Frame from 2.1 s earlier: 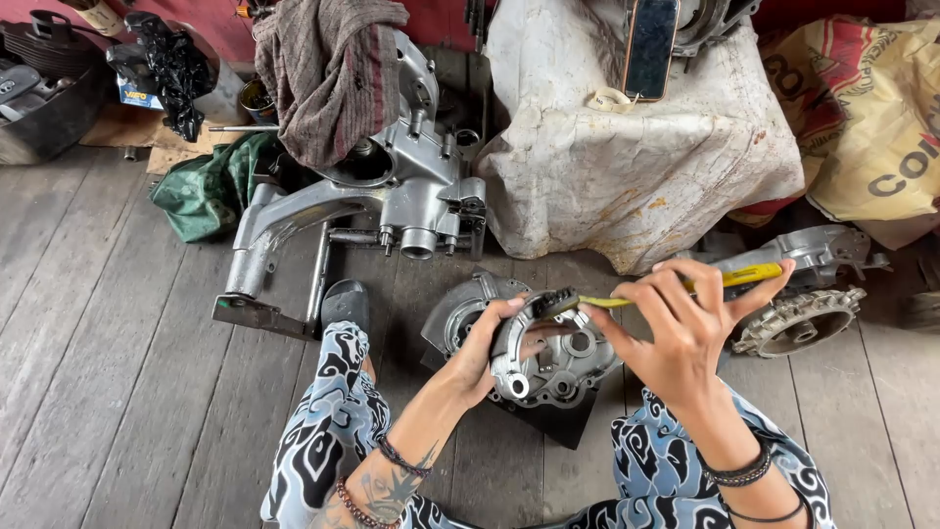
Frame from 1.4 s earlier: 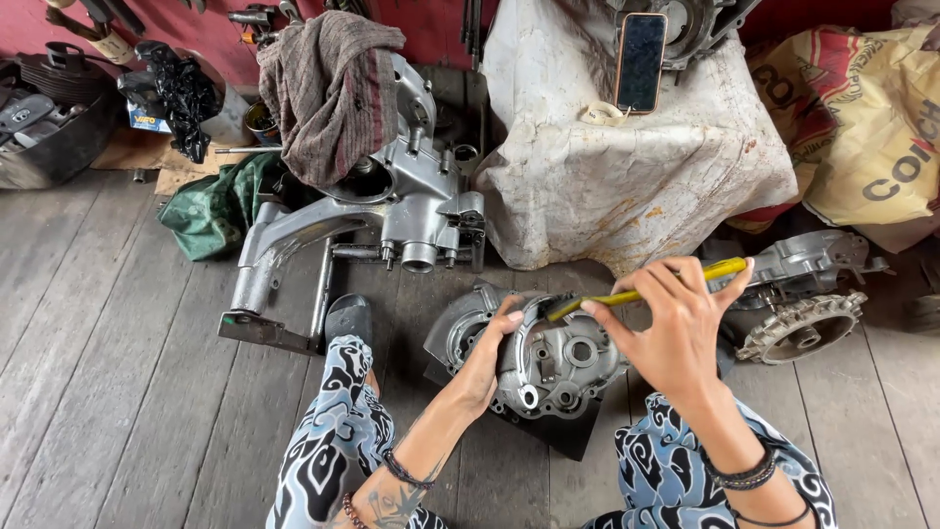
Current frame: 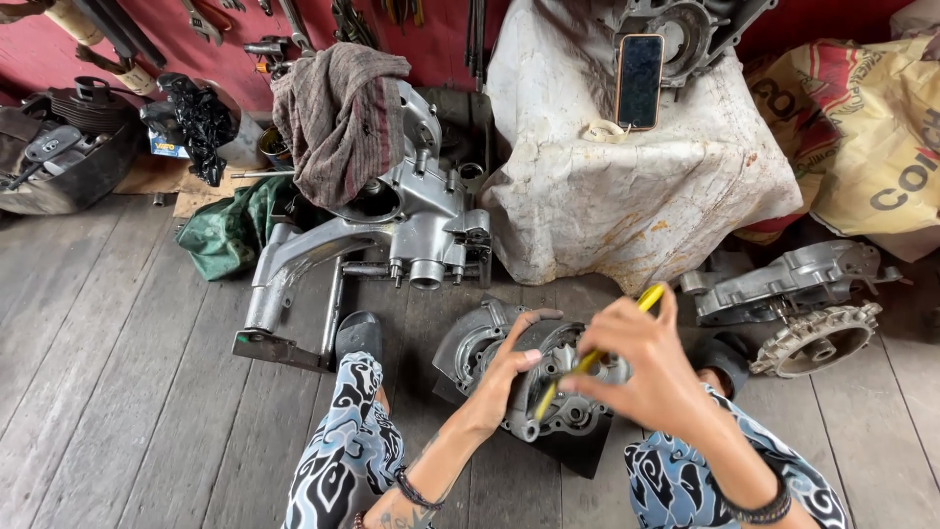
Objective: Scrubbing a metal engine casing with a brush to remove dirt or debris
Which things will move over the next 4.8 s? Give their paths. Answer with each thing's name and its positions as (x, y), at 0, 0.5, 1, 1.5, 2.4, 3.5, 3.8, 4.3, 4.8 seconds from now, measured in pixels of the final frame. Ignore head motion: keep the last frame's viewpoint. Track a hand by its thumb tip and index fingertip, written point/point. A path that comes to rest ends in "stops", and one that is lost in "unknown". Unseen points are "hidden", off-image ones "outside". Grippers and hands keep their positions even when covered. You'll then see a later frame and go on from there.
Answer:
yellow-handled wire brush: (595, 354) (625, 314) (655, 346) (598, 419) (603, 423) (635, 399) (644, 358) (612, 366) (636, 340)
curved metal brake shoe: (526, 367) (522, 363) (511, 335) (521, 351) (522, 355) (526, 357) (522, 353) (524, 365) (527, 368)
left hand: (533, 361)/(557, 316) (527, 348)/(555, 312) (486, 327)/(554, 301) (505, 348)/(567, 311) (511, 359)/(567, 314) (515, 360)/(569, 312) (512, 356)/(563, 306) (525, 368)/(573, 321) (533, 367)/(570, 318)
right hand: (561, 386)/(582, 368) (579, 328)/(601, 321) (605, 369)/(628, 339) (550, 406)/(556, 330) (554, 411)/(565, 338) (585, 382)/(597, 367) (592, 380)/(627, 323) (543, 407)/(594, 374) (552, 367)/(611, 347)

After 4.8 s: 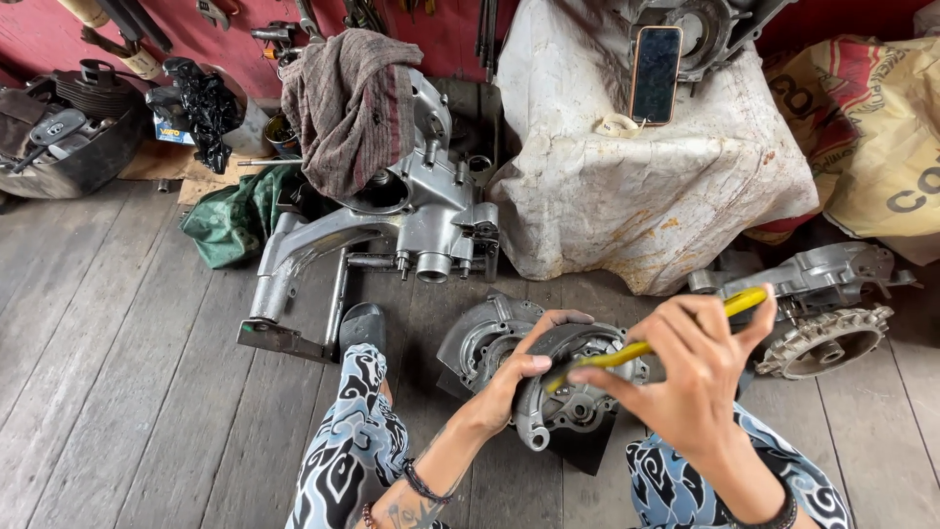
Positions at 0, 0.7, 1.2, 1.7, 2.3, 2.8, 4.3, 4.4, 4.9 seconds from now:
yellow-handled wire brush: (654, 342) (665, 333) (630, 348) (658, 325) (621, 358) (623, 348) (666, 303) (674, 303) (650, 322)
left hand: (545, 367)/(584, 318) (544, 364)/(586, 315) (540, 359)/(582, 311) (547, 355)/(583, 316) (541, 358)/(580, 317) (534, 341)/(568, 307) (553, 397)/(563, 299) (551, 396)/(563, 297) (544, 391)/(568, 301)
right hand: (565, 368)/(627, 348) (583, 357)/(645, 336) (562, 380)/(607, 355) (579, 355)/(640, 330) (555, 395)/(602, 363) (550, 376)/(601, 353) (596, 324)/(644, 303) (599, 322)/(655, 309) (578, 349)/(630, 322)

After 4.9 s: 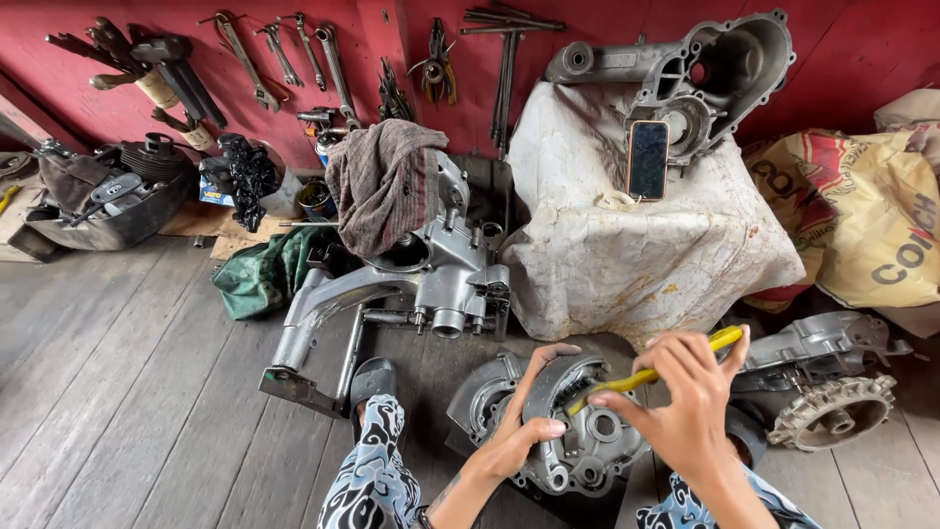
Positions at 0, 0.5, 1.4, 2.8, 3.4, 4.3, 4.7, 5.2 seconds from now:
yellow-handled wire brush: (652, 373) (680, 355) (665, 382) (669, 368) (660, 356) (632, 374) (653, 359) (635, 374)
left hand: (555, 434)/(577, 352) (562, 430)/(575, 343) (565, 431)/(587, 356) (568, 413)/(580, 359) (565, 421)/(574, 350) (556, 433)/(573, 348) stops
right hand: (587, 398)/(634, 374) (613, 366)/(665, 356) (593, 395)/(642, 381) (599, 382)/(633, 372) (604, 370)/(640, 362) (589, 394)/(623, 385) (606, 370)/(635, 371) (588, 389)/(616, 384)

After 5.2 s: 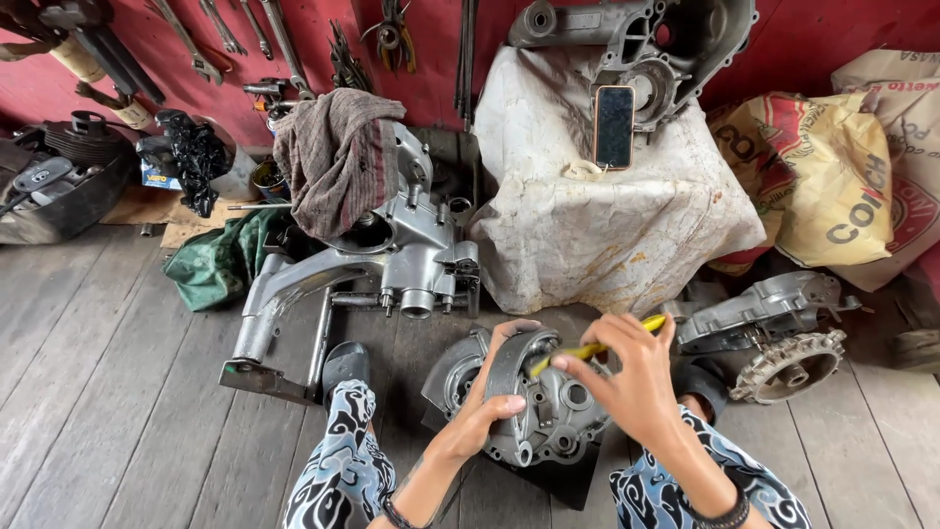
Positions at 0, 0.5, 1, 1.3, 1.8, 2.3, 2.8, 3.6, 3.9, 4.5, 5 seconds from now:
yellow-handled wire brush: (596, 347) (570, 388) (584, 356) (588, 355) (569, 380) (571, 375) (585, 404) (648, 400) (643, 367) (642, 354) (646, 358)
curved metal brake shoe: (508, 382) (505, 394) (502, 392) (504, 394) (502, 390) (495, 351) (502, 358) (542, 395) (552, 409) (546, 404) (544, 405)
left hand: (517, 407)/(535, 326) (500, 388)/(537, 335) (502, 377)/(537, 337) (507, 381)/(537, 340) (494, 369)/(540, 336) (462, 343)/(531, 336) (475, 341)/(505, 335) (561, 411)/(550, 426) (569, 448)/(552, 380) (553, 415)/(539, 390) (557, 414)/(543, 387)
right hand: (551, 365)/(579, 357) (532, 424)/(566, 408) (541, 370)/(573, 365) (544, 374)/(573, 367) (531, 406)/(563, 391) (546, 424)/(558, 373) (516, 386)/(522, 383) (569, 387)/(567, 401) (605, 424)/(597, 338) (580, 365)/(630, 362) (583, 367)/(628, 371)

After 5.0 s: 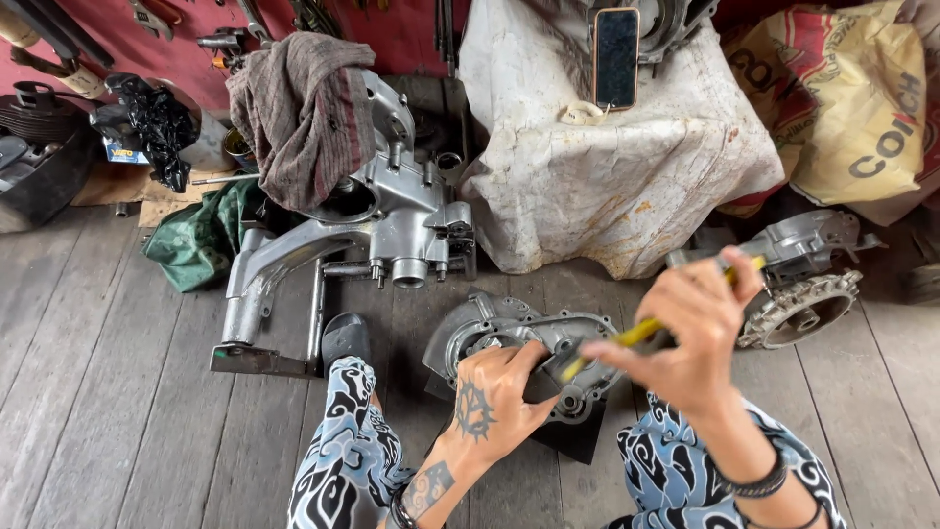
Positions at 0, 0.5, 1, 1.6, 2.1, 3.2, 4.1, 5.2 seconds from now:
yellow-handled wire brush: (654, 323) (656, 319) (667, 310) (660, 323) (666, 315) (633, 339) (661, 348) (637, 322)
left hand: (558, 383)/(542, 356) (560, 379)/(540, 348) (553, 379)/(538, 345) (554, 386)/(540, 361) (553, 393)/(541, 364) (584, 416)/(564, 390) (586, 420)/(570, 387) (565, 390)/(548, 367)
right hand: (583, 337)/(633, 336) (585, 330)/(636, 333) (591, 317)/(646, 322) (593, 332)/(641, 332) (595, 327)/(657, 329) (604, 344)/(638, 353) (623, 350)/(649, 360) (594, 321)/(621, 336)

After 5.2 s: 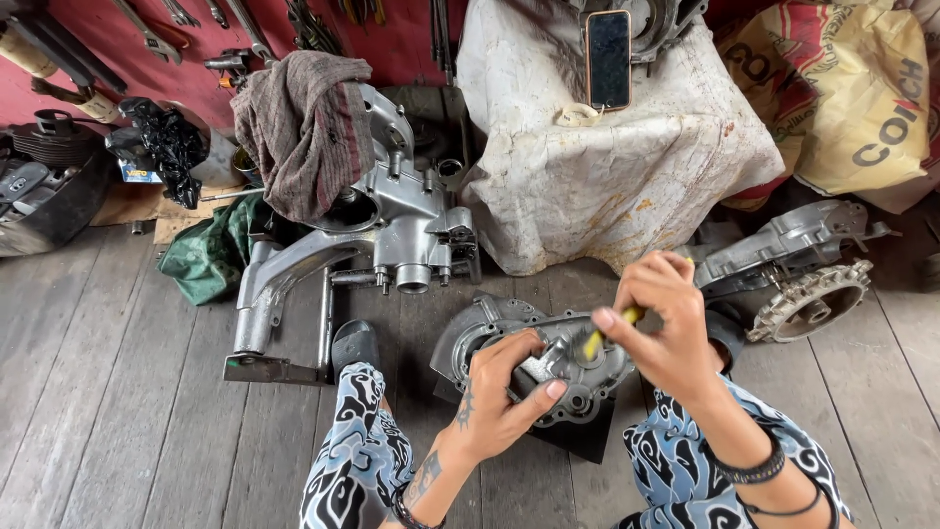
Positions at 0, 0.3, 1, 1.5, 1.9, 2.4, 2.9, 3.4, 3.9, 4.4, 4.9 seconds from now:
yellow-handled wire brush: (632, 316) (637, 306) (638, 337) (650, 316) (642, 312) (632, 322) (667, 288) (658, 319) (692, 313) (682, 321) (659, 336)
left hand: (562, 385)/(546, 364) (569, 389)/(548, 365) (565, 403)/(547, 367) (568, 383)/(540, 354) (563, 378)/(535, 353) (560, 377)/(533, 350) (560, 377)/(540, 353) (579, 407)/(539, 372) (580, 409)/(532, 378) stops
right hand: (590, 316)/(617, 330) (593, 307)/(623, 325) (590, 352)/(630, 356) (587, 329)/(623, 333) (577, 322)/(616, 327) (564, 330)/(603, 336) (622, 278)/(651, 303) (615, 305)/(637, 334) (630, 299)/(646, 328) (625, 306)/(634, 328) (596, 322)/(615, 345)

